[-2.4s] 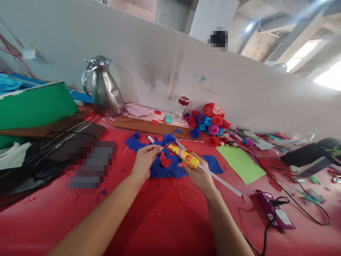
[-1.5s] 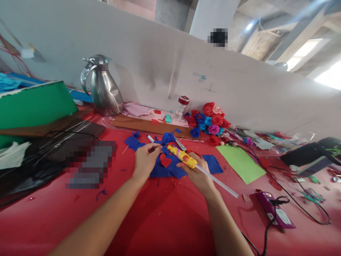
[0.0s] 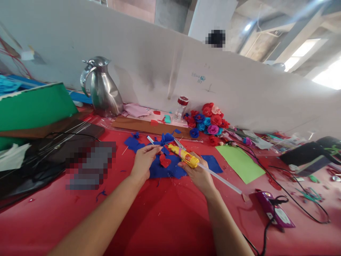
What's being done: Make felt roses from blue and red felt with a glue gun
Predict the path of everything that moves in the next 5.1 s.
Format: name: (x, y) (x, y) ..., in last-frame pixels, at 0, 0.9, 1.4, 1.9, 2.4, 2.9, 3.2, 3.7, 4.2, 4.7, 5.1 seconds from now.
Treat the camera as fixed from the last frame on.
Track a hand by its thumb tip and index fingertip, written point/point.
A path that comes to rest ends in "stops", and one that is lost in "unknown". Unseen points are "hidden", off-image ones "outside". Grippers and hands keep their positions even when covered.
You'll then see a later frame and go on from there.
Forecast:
yellow glue gun: (185, 156) (201, 152) (211, 149) (207, 147) (218, 159) (223, 168) stops
blue felt rose with red center: (167, 140) (168, 141) (171, 148) (164, 148) (165, 144) (165, 141) (160, 134) (168, 140) (168, 146) (155, 133) (163, 137)
left hand: (163, 147)/(162, 149) (165, 149)/(164, 150) (166, 150)/(166, 148) (165, 150)/(164, 148) (167, 150)/(163, 148) (167, 149)/(162, 148) (165, 147)/(161, 145) (171, 153)/(167, 150) (174, 156)/(169, 151) (162, 145)/(158, 145) (167, 150)/(163, 150)

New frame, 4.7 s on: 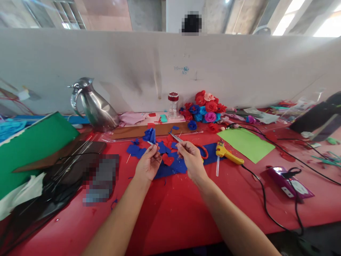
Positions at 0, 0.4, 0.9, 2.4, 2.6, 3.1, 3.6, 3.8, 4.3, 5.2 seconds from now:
blue felt rose with red center: (150, 136) (158, 138) (164, 138) (171, 133) (171, 133) (173, 131) (168, 134) (169, 133) (183, 126) (178, 139)
left hand: (159, 145)/(156, 146) (164, 150)/(161, 150) (167, 150)/(165, 150) (167, 151)/(169, 152) (163, 150)/(164, 153) (162, 148)/(164, 148) (165, 150)/(165, 153) (165, 150)/(165, 155) (168, 152)/(168, 151) unknown
right hand: (177, 145)/(177, 148) (178, 145)/(179, 147) (164, 156)/(164, 159) (171, 149)/(170, 152) (170, 149)/(169, 152) (172, 148)/(171, 149) (169, 151)/(167, 153) (170, 150)/(169, 151) (179, 143)/(178, 142) (175, 148)/(175, 152)

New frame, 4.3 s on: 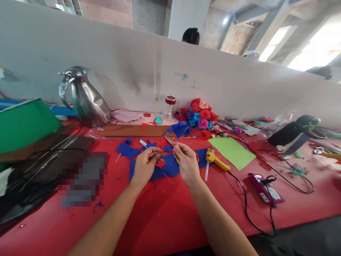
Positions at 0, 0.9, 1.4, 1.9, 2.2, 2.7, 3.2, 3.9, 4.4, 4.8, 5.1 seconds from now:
blue felt rose with red center: (180, 129) (173, 141) (167, 146) (162, 148) (156, 149) (157, 146) (159, 147) (159, 150) (162, 151) (160, 150) (159, 150)
right hand: (175, 146)/(173, 145) (170, 151)/(170, 154) (167, 153)/(165, 156) (168, 155)/(164, 157) (163, 156)/(160, 158) (171, 156)/(169, 155) (168, 156)/(165, 155) (176, 155)/(170, 151) (174, 158)/(165, 157) (172, 157)/(164, 150) (173, 155)/(168, 145)

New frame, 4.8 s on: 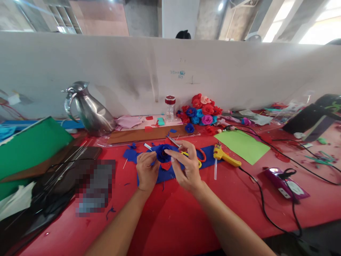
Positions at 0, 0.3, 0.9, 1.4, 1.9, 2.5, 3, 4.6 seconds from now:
blue felt rose with red center: (164, 153) (163, 152) (162, 151) (161, 151) (161, 153) (161, 151) (161, 150) (162, 136)
left hand: (158, 157)/(160, 156) (156, 157)/(160, 157) (156, 156)/(159, 157) (156, 156)/(159, 156) (158, 156)/(161, 156) (160, 158)/(164, 163) (166, 160)/(171, 161) (181, 183)/(185, 177)
right hand: (175, 159)/(166, 153) (176, 157)/(169, 147) (180, 157)/(172, 148) (175, 163)/(166, 157) (175, 152)/(170, 149) (167, 157)/(166, 158) (169, 155)/(170, 155) (160, 195)/(150, 189)

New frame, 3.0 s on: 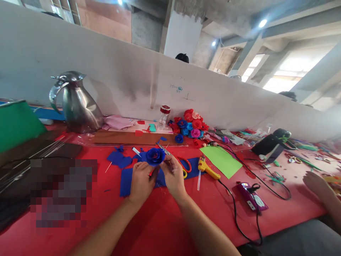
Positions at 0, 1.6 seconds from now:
blue felt rose with red center: (155, 156) (158, 143)
left hand: (156, 167)/(160, 168) (169, 191)/(173, 186)
right hand: (161, 162)/(161, 162) (148, 203)/(137, 196)

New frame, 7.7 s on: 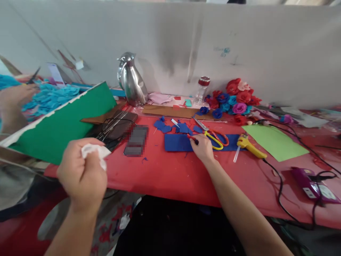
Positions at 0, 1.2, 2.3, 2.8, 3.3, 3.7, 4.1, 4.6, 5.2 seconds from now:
scissors with yellow and red handles: (213, 137) (213, 137) (207, 131) (204, 132) (208, 137) (217, 147) (235, 146) (223, 149) (233, 153)
white tissue: (96, 153) (101, 126) stops
left hand: (92, 148)/(100, 141) (180, 126)/(185, 126) (171, 122)/(172, 123) (175, 123)/(175, 124) (174, 124)/(175, 124) (176, 124)/(176, 125) (176, 124)/(176, 125) stops
right hand: (192, 139)/(189, 139) (192, 137)/(189, 135) (211, 136)/(210, 132) (214, 140)/(213, 135) (217, 144)/(215, 137) (224, 156)/(223, 155) (242, 156)/(242, 154) (226, 151)/(225, 147) (201, 121)/(203, 122)

